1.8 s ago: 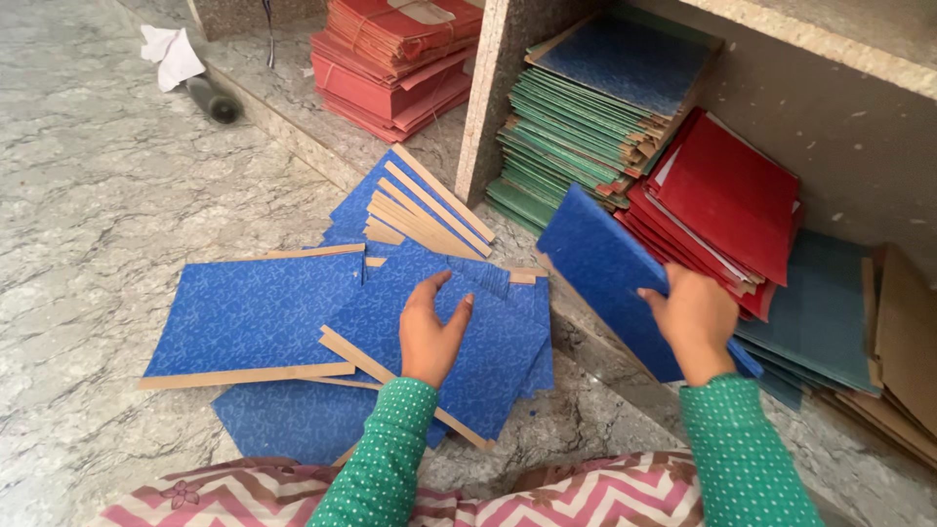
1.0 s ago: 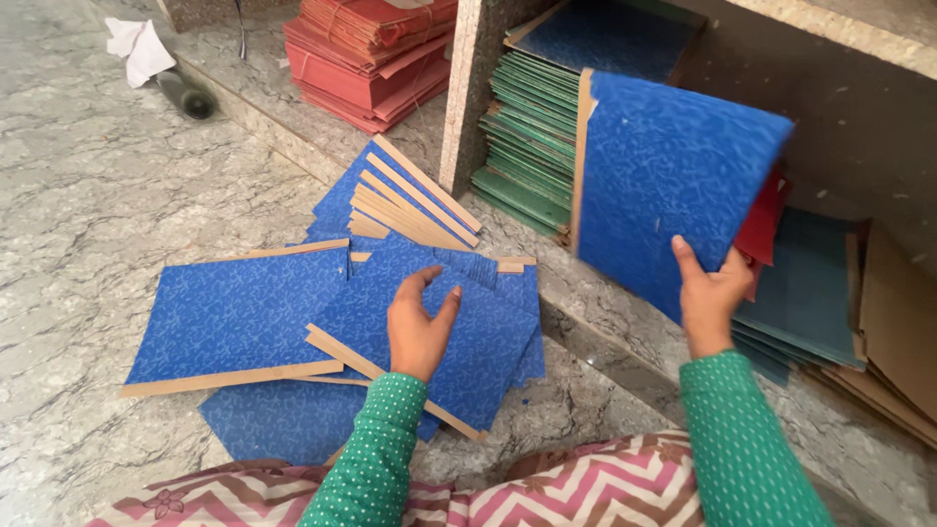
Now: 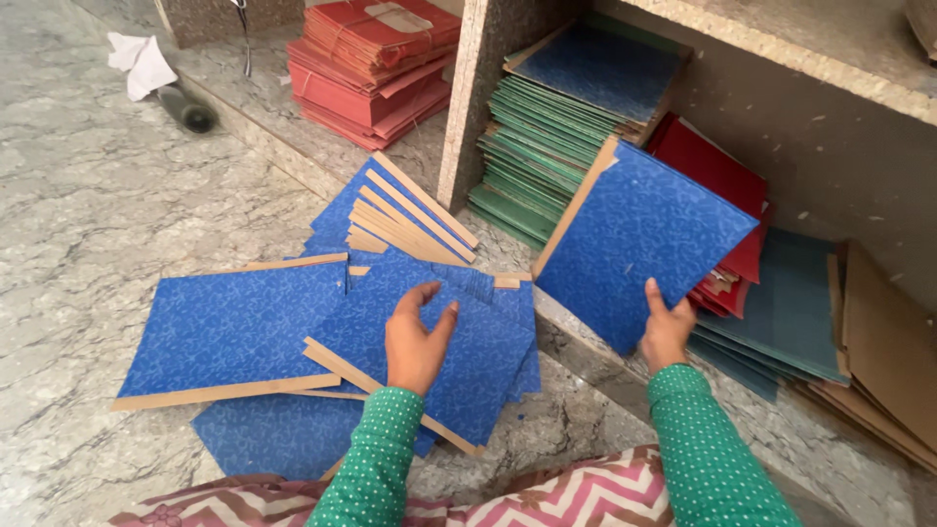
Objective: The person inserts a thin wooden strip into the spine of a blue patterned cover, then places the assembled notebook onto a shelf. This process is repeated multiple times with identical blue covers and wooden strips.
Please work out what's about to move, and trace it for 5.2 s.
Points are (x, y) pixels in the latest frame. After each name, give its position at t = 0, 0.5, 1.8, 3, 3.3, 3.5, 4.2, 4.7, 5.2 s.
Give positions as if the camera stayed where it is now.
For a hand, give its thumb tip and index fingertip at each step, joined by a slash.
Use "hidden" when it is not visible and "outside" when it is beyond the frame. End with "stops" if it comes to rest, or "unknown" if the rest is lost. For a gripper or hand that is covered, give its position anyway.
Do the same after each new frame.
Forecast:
bunch of blue patterned covers: (641, 242) (615, 219) outside outside outside outside hidden hidden hidden
bunch of blue patterned covers: (427, 348) (427, 348) (427, 348) (427, 348) (427, 348) (427, 348) (407, 352) (407, 353) (443, 357)
left hand: (452, 307)/(433, 287) (488, 320)/(440, 269) (693, 259)/(659, 197) (567, 294)/(550, 248) (507, 293)/(493, 251) (419, 285)/(400, 256) (373, 357)/(310, 377) (407, 353)/(348, 364) (436, 356)/(386, 357)
right hand: (651, 282)/(663, 272) (642, 269)/(644, 250) outside outside outside (714, 136)/(746, 111) (481, 355)/(495, 327) (475, 361)/(492, 327) (509, 317)/(526, 329)

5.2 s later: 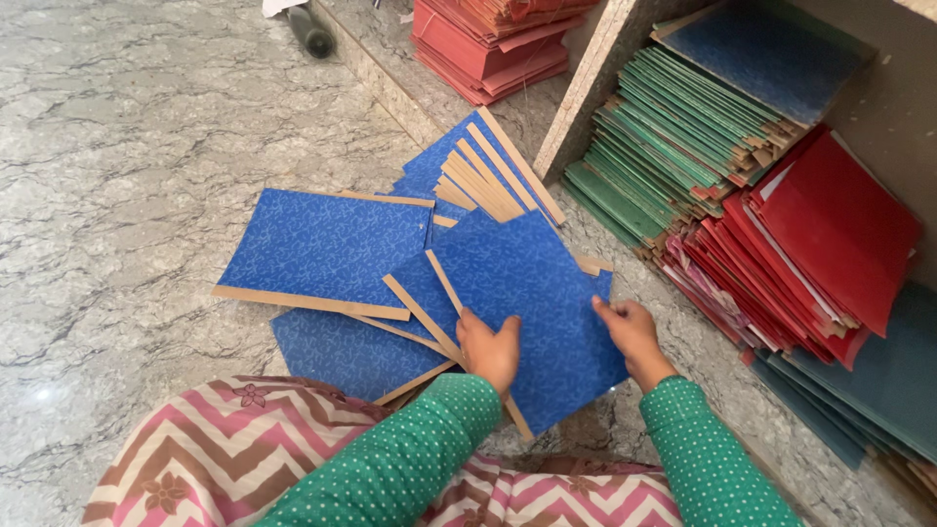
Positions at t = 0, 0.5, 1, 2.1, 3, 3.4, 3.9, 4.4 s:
bunch of blue patterned covers: (527, 319) (492, 314) (525, 324) (590, 253) (573, 280) (569, 322) (557, 319) (556, 311)
blue cover with tan spine: (325, 253) (325, 253) (325, 253) (310, 250) (306, 197) (539, 147) (545, 279) (547, 290)
left hand: (516, 318)/(463, 308) (485, 320)/(424, 329) (493, 295)/(501, 301) (374, 300)/(343, 339) (388, 259)/(377, 257) (469, 267)/(470, 254) (472, 329)/(475, 316) (484, 322)/(465, 292)
right hand: (591, 297)/(603, 314) (544, 326)/(574, 292) (573, 309)/(575, 324) (621, 271)/(619, 263) (623, 282)/(613, 284) (653, 278)/(614, 278) (602, 293)/(591, 306) (595, 305)/(590, 312)

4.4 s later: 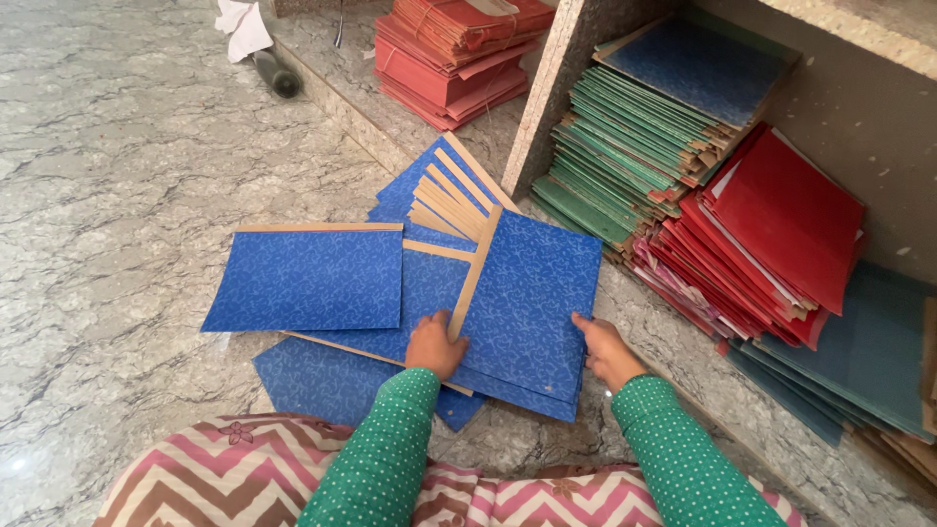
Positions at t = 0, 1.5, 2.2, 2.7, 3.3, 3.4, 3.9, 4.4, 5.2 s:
bunch of blue patterned covers: (524, 322) (533, 277) (535, 305) (516, 357) (516, 357) (516, 357) (523, 321) (531, 332) (547, 290)
blue cover with tan spine: (307, 278) (309, 277) (326, 153) (450, 293) (519, 235) (545, 248) (523, 310) hidden hidden
left hand: (466, 341)/(446, 314) (381, 305)/(375, 328) (336, 248)/(320, 239) (397, 240)/(391, 236) (440, 251)/(394, 204) (443, 263)/(410, 225) (460, 326)/(440, 308) (490, 330)/(485, 334) (484, 315)/(476, 294)
right hand: (574, 315)/(570, 322) (615, 277)/(603, 274) (606, 297)/(594, 302) (600, 279)/(623, 277) (602, 279)/(603, 284) (600, 288)/(597, 294) (551, 353)/(564, 366) (565, 335)/(574, 343) (565, 298)/(576, 279)

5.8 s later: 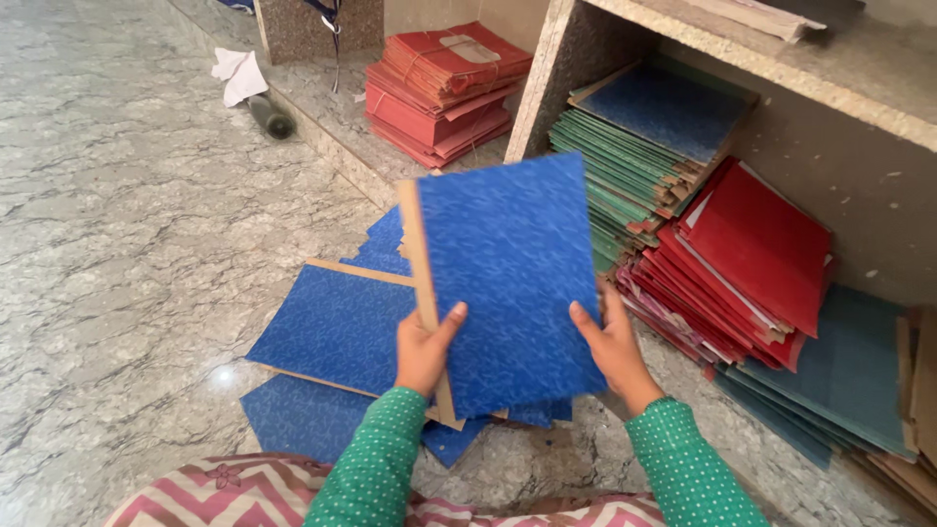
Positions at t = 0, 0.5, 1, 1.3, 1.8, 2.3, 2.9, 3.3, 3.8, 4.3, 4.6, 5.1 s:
bunch of blue patterned covers: (505, 285) (479, 250) (632, 195) (851, 150) outside outside outside outside hidden hidden hidden hidden
left hand: (461, 308)/(461, 309) (437, 294)/(437, 285) (540, 306)/(530, 265) (622, 262)/(612, 219) (869, 181)/(860, 154) (760, 263)/(750, 212) (670, 286)/(661, 247) (576, 297)/(567, 252) (392, 344)/(341, 351) (393, 348)/(334, 371) (377, 344)/(332, 364) (431, 355)/(390, 358)
right hand: (572, 306)/(581, 277) (561, 330)/(547, 315) (635, 316)/(632, 273) (732, 353)/outside outside outside outside outside (506, 361)/(517, 339) (508, 385)/(515, 364) (508, 388)/(513, 367) (508, 394)/(511, 371)

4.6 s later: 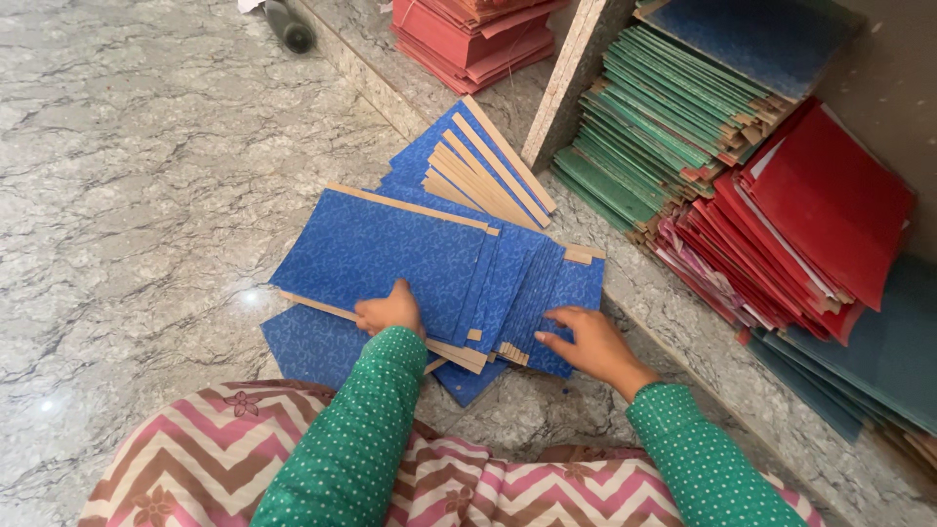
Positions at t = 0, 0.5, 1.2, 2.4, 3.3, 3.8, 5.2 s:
bunch of blue patterned covers: (384, 261) (382, 256) (382, 252) (441, 289) (510, 297) (541, 258) (647, 252)
left hand: (401, 281)/(354, 298) (456, 298)/(414, 297) (476, 325)/(450, 281) (531, 326)/(517, 294) (442, 296)/(399, 292) (495, 260)/(441, 200) (536, 280)/(537, 261)
right hand: (539, 339)/(545, 317) (538, 344)/(542, 321) (538, 345)/(541, 322) (536, 324)/(534, 319) (587, 305)/(588, 308) (623, 274)/(625, 264) (746, 250)/(848, 231)

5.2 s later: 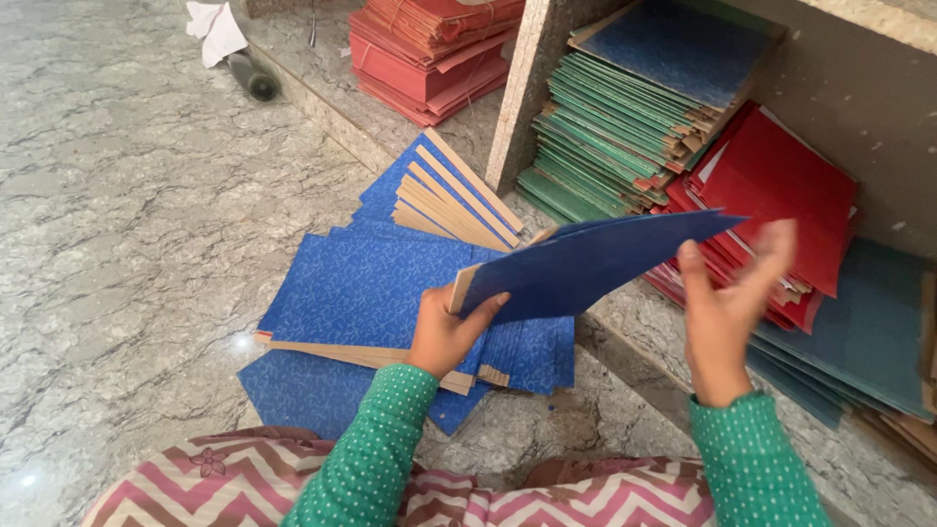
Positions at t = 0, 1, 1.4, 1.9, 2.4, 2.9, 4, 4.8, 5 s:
bunch of blue patterned covers: (578, 266) (560, 289) (609, 260) (600, 258) (588, 261) (593, 255) (567, 279) (562, 290) (559, 291)
blue cover with tan spine: (366, 293) (366, 293) (361, 303) (366, 302) (365, 297) (361, 301) (351, 193) (543, 308) (537, 310)
left hand: (502, 302)/(501, 284) (500, 321)/(497, 294) (446, 345)/(378, 314) (358, 338)/(309, 357) (348, 342)/(320, 350) (425, 326)/(359, 335) (369, 272)/(369, 273) (448, 290)/(473, 273) (441, 292)/(464, 269)
right hand: (691, 254)/(778, 228) (591, 290)/(595, 274) (655, 270)/(661, 259) (632, 274)/(632, 267) (626, 278)/(625, 270) (626, 278)/(632, 272) (600, 295)/(605, 289) (593, 295)/(593, 283) (592, 296)/(594, 293)

